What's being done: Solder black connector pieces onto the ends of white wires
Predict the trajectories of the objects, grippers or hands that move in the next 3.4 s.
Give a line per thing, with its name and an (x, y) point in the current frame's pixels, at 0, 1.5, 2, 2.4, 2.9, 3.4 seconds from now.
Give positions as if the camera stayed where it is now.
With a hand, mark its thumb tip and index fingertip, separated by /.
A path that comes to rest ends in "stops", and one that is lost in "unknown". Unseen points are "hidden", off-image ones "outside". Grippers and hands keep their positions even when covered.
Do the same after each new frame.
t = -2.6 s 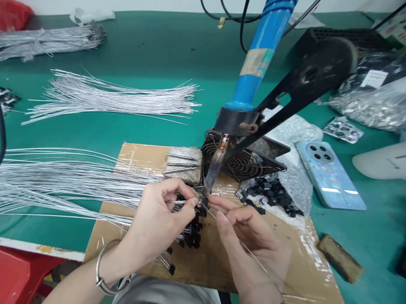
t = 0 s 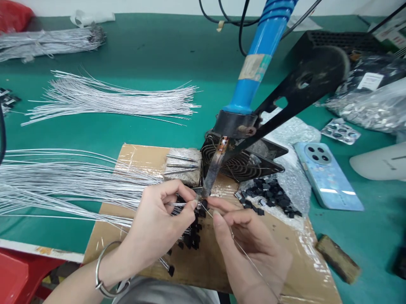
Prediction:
white wire pair with black connector: (180, 204) (180, 205) (180, 205) (180, 206) (180, 205) (177, 214)
thin solder wire: (241, 247) hidden hidden hidden (236, 248) (247, 253)
left hand: (198, 204)/(196, 210) (196, 205)/(193, 211) (196, 206)/(193, 212) (196, 205)/(194, 211) (196, 206)/(193, 212) (189, 211)/(189, 218)

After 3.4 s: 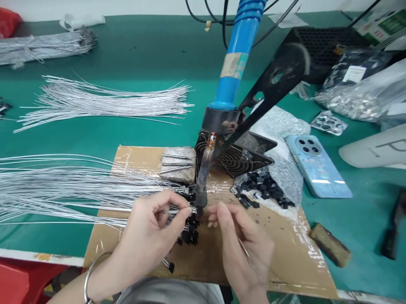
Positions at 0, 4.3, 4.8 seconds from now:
bundle of white wires with black connectors: (75, 189) outside hidden
left hand: (186, 208)/(186, 215) outside/(28, 163) unknown

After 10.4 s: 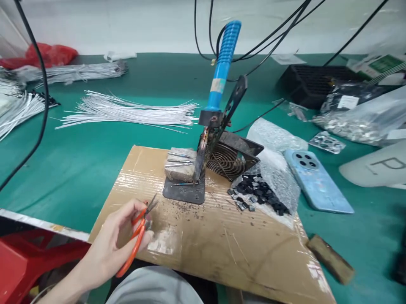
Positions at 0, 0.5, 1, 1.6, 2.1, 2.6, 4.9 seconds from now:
orange-handled scissors: (140, 230) (136, 213) (149, 205) (176, 201) (173, 199) (149, 197) (166, 188)
brown rectangular block: (330, 258) (287, 237) (261, 224) (196, 193) (196, 195) (197, 197) hidden
left hand: (150, 228)/(145, 224) (151, 207)/(142, 208) (169, 195)/(166, 190) (185, 197)/(186, 193) (186, 195)/(183, 192) (163, 193)/(159, 189) (176, 186)/(173, 187)

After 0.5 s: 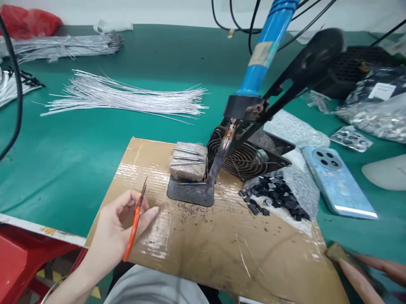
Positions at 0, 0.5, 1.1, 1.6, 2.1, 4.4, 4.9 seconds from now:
orange-handled scissors: (136, 218) (152, 210) (183, 205) (180, 202) (152, 200) (172, 193) (175, 192)
brown rectangular block: (321, 256) (282, 234) (208, 198) (207, 199) (207, 200) hidden hidden
left hand: (154, 210)/(143, 212) (176, 200)/(171, 191) (194, 201)/(195, 196) (195, 198)/(190, 194) (167, 196)/(163, 189) (186, 191)/(180, 190) (187, 197)/(182, 191)

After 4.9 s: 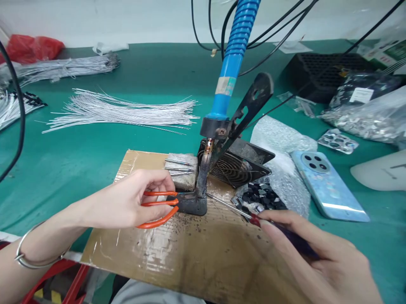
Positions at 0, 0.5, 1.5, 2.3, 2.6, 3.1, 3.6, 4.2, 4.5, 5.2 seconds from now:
orange-handled scissors: (166, 205) (166, 202) (160, 217) (157, 206) (163, 211) (152, 207) (153, 199) (156, 199) stops
screwdriver with dark red handle: (255, 220) (250, 207) (246, 203) (223, 213) (231, 228) (238, 229) (221, 213) (215, 210) (218, 212) (209, 217)
left hand: (178, 210)/(174, 203) (179, 206)/(172, 201) (171, 225)/(164, 216) (156, 203)/(156, 204) (157, 200)/(166, 201) (148, 201)/(150, 203) (152, 197)/(153, 200) (157, 201)/(156, 207) stops
right hand: (262, 228)/(257, 227) (253, 200)/(252, 228) (250, 210)/(249, 209) (225, 214)/(232, 223) (230, 229)/(235, 235) (235, 231)/(236, 231) (218, 214)/(222, 215) (210, 207)/(224, 223) (213, 210)/(225, 225) (210, 215)/(221, 233)

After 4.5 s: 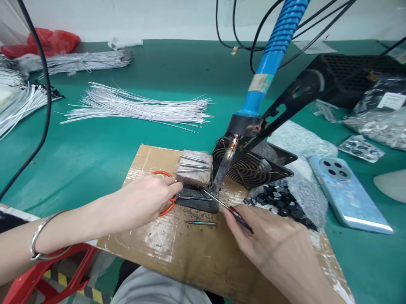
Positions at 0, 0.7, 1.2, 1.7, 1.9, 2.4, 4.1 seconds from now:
screwdriver with dark red handle: (231, 209) (222, 213) (222, 209) (213, 214) (223, 215) (219, 212) (223, 224)
right hand: (227, 206)/(237, 222) (225, 211)/(233, 230) (221, 208)/(230, 228) (215, 210)/(221, 228) (221, 215)/(228, 229) (218, 207)/(224, 225) (218, 224)/(221, 230)

